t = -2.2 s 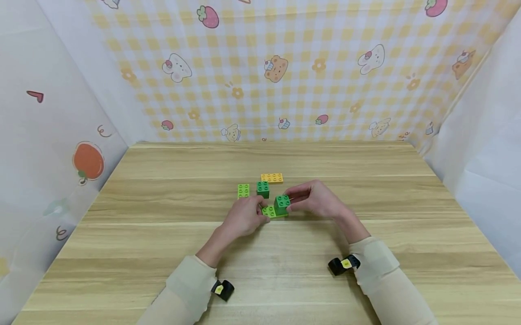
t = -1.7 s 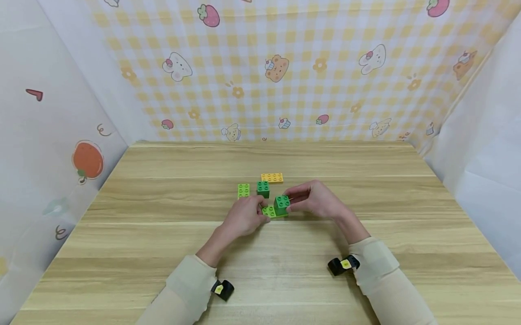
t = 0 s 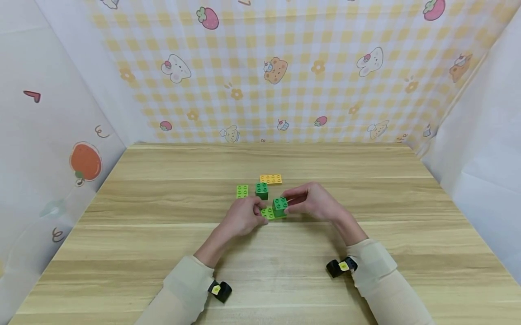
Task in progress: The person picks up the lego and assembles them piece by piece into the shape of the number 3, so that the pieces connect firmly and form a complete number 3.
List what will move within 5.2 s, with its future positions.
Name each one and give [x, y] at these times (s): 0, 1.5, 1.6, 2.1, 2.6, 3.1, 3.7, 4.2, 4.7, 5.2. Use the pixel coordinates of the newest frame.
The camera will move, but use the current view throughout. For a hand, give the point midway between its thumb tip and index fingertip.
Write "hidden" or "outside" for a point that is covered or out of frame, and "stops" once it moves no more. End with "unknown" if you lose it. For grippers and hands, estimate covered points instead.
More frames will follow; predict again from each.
lime green flat brick: [242, 191] [242, 191] [242, 191] [242, 191] [242, 191] [242, 191] [242, 195] [242, 193] [241, 189] [243, 181]
left hand: [264, 217] [262, 218] [262, 218] [262, 218] [258, 211] [238, 202] [240, 205] [237, 205] [234, 198] [234, 188]

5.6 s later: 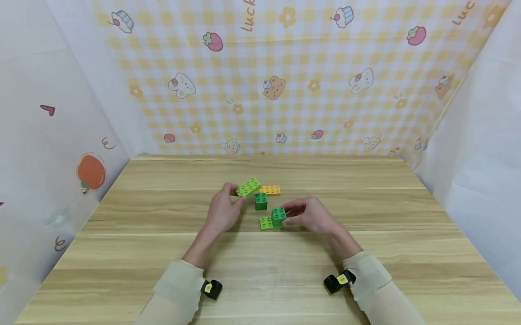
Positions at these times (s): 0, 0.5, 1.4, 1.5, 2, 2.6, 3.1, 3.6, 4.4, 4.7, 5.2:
lime green flat brick: [247, 187] [256, 190] [263, 195] [264, 196] [266, 200] [269, 203] [271, 207] stops
left hand: [240, 194] [247, 195] [253, 200] [254, 201] [256, 203] [260, 208] [261, 210] stops

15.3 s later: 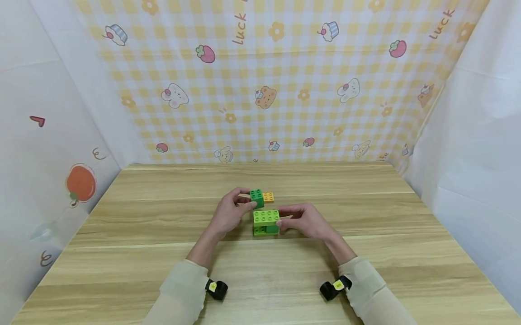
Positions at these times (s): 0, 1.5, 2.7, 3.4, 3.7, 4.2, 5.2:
dark green square brick: [256, 198] [265, 200] [269, 205] [271, 207] stops
left hand: [251, 199] [259, 200] [264, 205] [265, 208] stops

